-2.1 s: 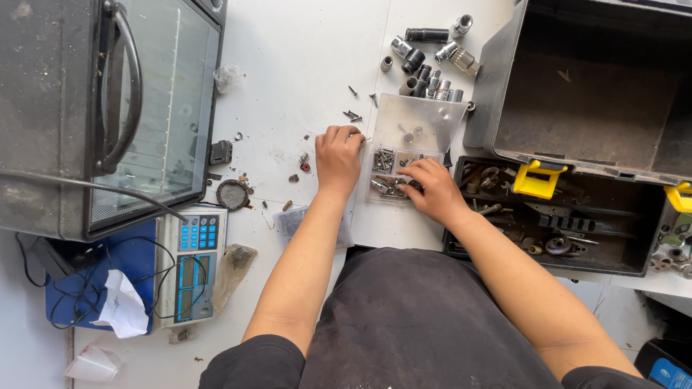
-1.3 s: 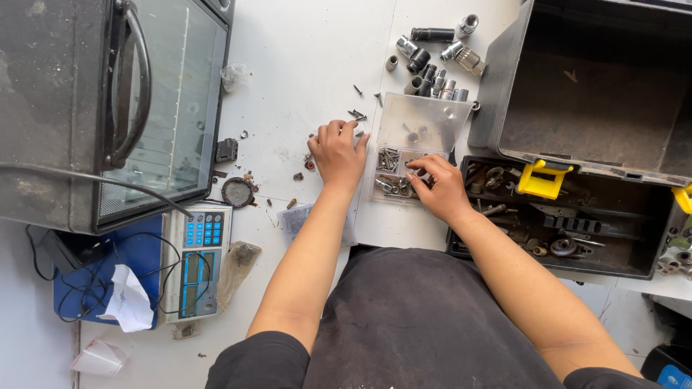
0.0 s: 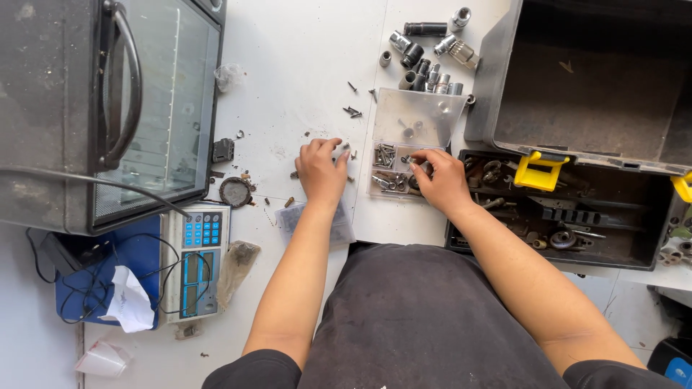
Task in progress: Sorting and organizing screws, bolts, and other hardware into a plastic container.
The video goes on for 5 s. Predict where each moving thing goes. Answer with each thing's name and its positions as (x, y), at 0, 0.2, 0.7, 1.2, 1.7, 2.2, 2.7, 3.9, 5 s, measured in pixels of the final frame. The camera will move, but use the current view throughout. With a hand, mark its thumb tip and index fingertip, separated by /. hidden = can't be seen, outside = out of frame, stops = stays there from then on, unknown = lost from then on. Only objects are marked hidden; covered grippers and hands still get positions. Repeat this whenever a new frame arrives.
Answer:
bunch of black screws: (353, 111) (353, 111) (353, 111) (358, 117) (375, 138) hidden hidden hidden hidden
thin metal bolt: (350, 179) (350, 179) (350, 179) (350, 179) (350, 179) (350, 179) (350, 179) (297, 219) (411, 179)
left hand: (346, 155)/(339, 145) (346, 153)/(343, 148) (359, 136)/(360, 131) (353, 124)/(354, 120) (370, 141)/(371, 143) (406, 145)/(399, 144) (347, 98)/(354, 93) (298, 166)/(293, 161) (381, 168)/(382, 162)
right hand: (413, 164)/(411, 157) (412, 163)/(410, 154) (413, 160)/(410, 153) (414, 160)/(411, 153) (423, 158)/(421, 153) (423, 158)/(421, 152) (408, 147)/(406, 141) (328, 195)/(330, 189) (415, 164)/(416, 157)

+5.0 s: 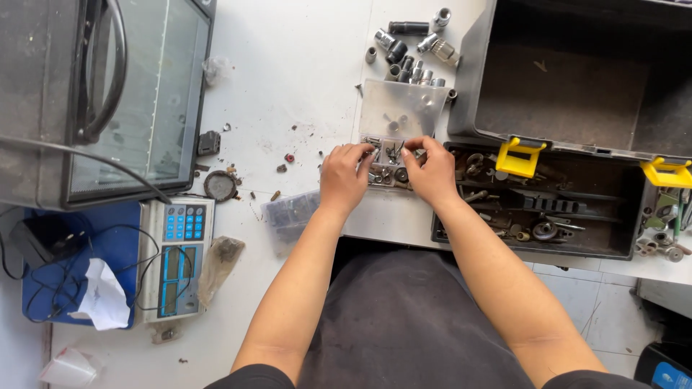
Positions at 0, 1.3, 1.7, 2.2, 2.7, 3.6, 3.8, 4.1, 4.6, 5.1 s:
bluish translucent parts box: (296, 218) (296, 218) (296, 218) (296, 218) (296, 218) (294, 220) (294, 220) (295, 222) (307, 216) (387, 205)
flat silver washer: (330, 167) (330, 167) (330, 167) (321, 165) hidden hidden hidden hidden (327, 133) (327, 133)
left hand: (372, 156)/(372, 151) (388, 148)/(380, 139) (313, 162)/(309, 152) (325, 166)/(320, 156) (347, 160)/(345, 160) (329, 236)/(297, 202) (320, 246)/(297, 200) (321, 249)/(300, 197) (323, 236)/(302, 193) (404, 223)/(380, 158)
right hand: (405, 153)/(406, 147) (414, 148)/(413, 143) (369, 170)/(368, 164) (339, 176)/(343, 175) (410, 176)/(411, 169) (322, 176)/(311, 166) (321, 175)/(319, 166) (325, 168)/(326, 164) (344, 196)/(342, 180) (401, 207)/(401, 193)

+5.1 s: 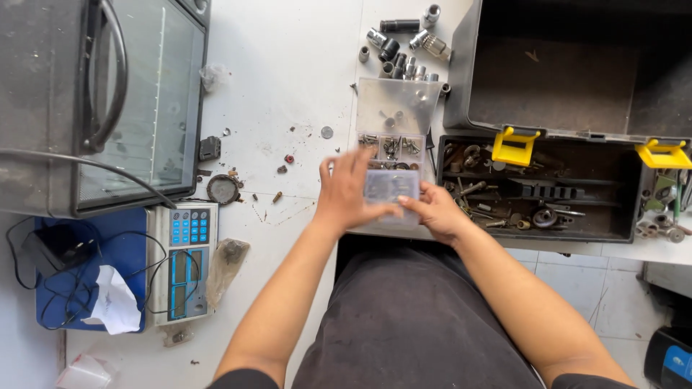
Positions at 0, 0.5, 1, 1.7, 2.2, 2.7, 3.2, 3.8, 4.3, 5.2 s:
clear hinged compartment box: (390, 149) (386, 150) (303, 192) (303, 186) (311, 184) (316, 184) (318, 184) (318, 181) (317, 179) (315, 170)
bluish translucent parts box: (384, 198) (421, 200) (395, 176) (378, 150) stops
short brass stud: (277, 197) (277, 197) (277, 197) (277, 197) (277, 197) (277, 197) (277, 197) (277, 197) (277, 197) (264, 185)
left hand: (400, 213)/(375, 151) (350, 126)/(354, 116) (243, 214)/(248, 208) (284, 213)/(279, 197) (308, 212)/(290, 185) (300, 210)/(297, 185) (311, 216)/(294, 185) (307, 221)/(260, 190) (304, 219)/(261, 196) (265, 187)/(259, 188)
right hand: (397, 199)/(398, 186) (443, 202)/(443, 185) (415, 166)/(411, 154) (324, 194)/(317, 162) (310, 218)/(289, 181) (318, 216)/(292, 179) (326, 215)/(297, 175) (308, 213)/(296, 185) (301, 216)/(291, 187) (326, 146)/(331, 124)

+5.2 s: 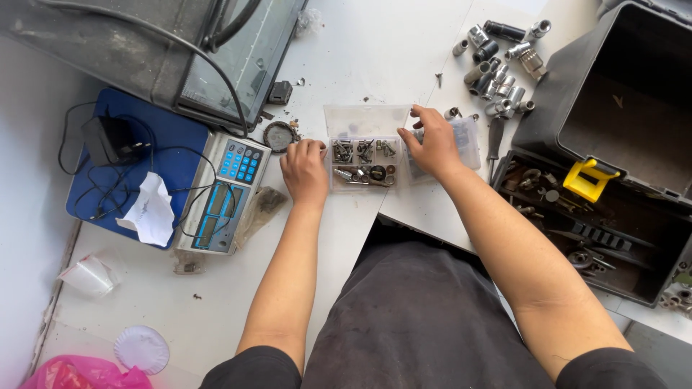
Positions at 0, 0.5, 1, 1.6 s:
clear hinged compartment box: (364, 153) (368, 152) (376, 149) (373, 164)
left hand: (327, 151)/(322, 150) (368, 157)/(364, 155) (364, 137)/(330, 113) (369, 187)/(368, 174)
right hand: (402, 129)/(414, 110) (407, 132)/(416, 114) (413, 141)/(416, 104) (381, 192)/(382, 163)

